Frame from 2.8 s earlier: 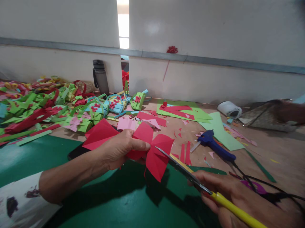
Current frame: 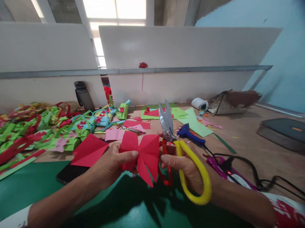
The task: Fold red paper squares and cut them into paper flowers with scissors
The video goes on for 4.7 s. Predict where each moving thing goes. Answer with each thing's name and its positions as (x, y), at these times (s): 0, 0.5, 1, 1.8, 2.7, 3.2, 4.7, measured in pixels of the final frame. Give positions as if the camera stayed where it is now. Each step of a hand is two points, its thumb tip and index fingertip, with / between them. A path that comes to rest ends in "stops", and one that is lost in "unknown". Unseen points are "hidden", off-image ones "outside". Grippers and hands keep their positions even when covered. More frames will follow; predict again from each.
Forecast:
red paper flower: (140, 152) (142, 155) (142, 158) (139, 154) (138, 149) (143, 152) (136, 166)
scissors with yellow and red handles: (172, 142) (169, 142) (167, 143) (168, 144) (168, 140) (167, 140) (139, 138)
left hand: (141, 152)/(141, 150) (144, 155)/(141, 153) (144, 160)/(147, 150) (140, 155)/(139, 152) (138, 150)/(142, 149) (143, 151)/(143, 155) (139, 167)/(143, 160)
right hand: (157, 155)/(160, 153) (157, 158)/(156, 160) (159, 160)/(163, 161) (160, 159)/(162, 151) (155, 155)/(157, 141) (155, 153)/(154, 138) (140, 155)/(131, 138)

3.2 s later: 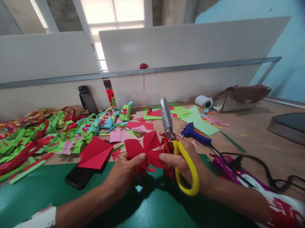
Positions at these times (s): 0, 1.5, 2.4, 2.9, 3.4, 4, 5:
red paper flower: (147, 153) (141, 167) (137, 156) (137, 158) (137, 158) (139, 160) (134, 148)
scissors with yellow and red handles: (171, 141) (143, 140) (182, 152) (189, 164) (187, 164) (185, 164) (189, 158)
left hand: (147, 153)/(148, 156) (144, 168)/(147, 161) (135, 169)/(142, 159) (132, 160)/(139, 157) (135, 162)/(139, 155) (138, 166)/(141, 158) (137, 147)/(138, 146)
right hand: (159, 154)/(158, 139) (144, 157)/(135, 140) (176, 165)/(168, 143) (190, 171)/(181, 153) (187, 163)/(178, 152) (188, 169)/(179, 152) (183, 160)/(180, 150)

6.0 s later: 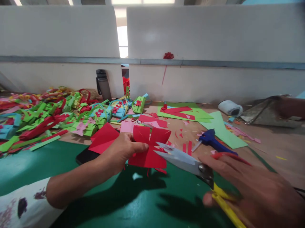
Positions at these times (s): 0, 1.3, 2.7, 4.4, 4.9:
red paper flower: (149, 146) (150, 163) (151, 163) (148, 137) (147, 135)
scissors with yellow and red handles: (206, 172) hidden (202, 174) hidden (205, 186)
left hand: (153, 148)/(150, 145) (153, 165)/(154, 163) (153, 166)/(156, 163) (151, 138)/(146, 136) (149, 136)/(149, 132)

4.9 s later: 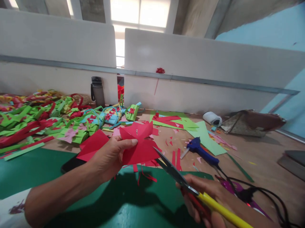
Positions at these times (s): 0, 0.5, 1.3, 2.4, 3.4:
scissors with yellow and red handles: (190, 189) (188, 185) (186, 184) (188, 184) (184, 183)
right hand: (186, 200)/(177, 199) (182, 192)/(183, 201) (182, 203)/(175, 195) (187, 205)/(173, 179) (182, 206)/(173, 190)

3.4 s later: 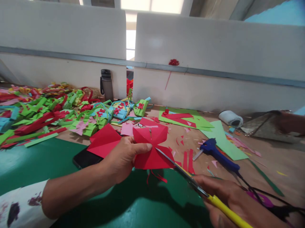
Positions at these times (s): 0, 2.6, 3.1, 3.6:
red paper flower: (152, 146) (144, 125) (148, 116) (159, 118)
scissors with yellow and red handles: (201, 191) hidden (199, 183) hidden
left hand: (155, 146)/(155, 140) (146, 126)/(145, 125) (150, 117)/(149, 115) (160, 117)/(160, 116)

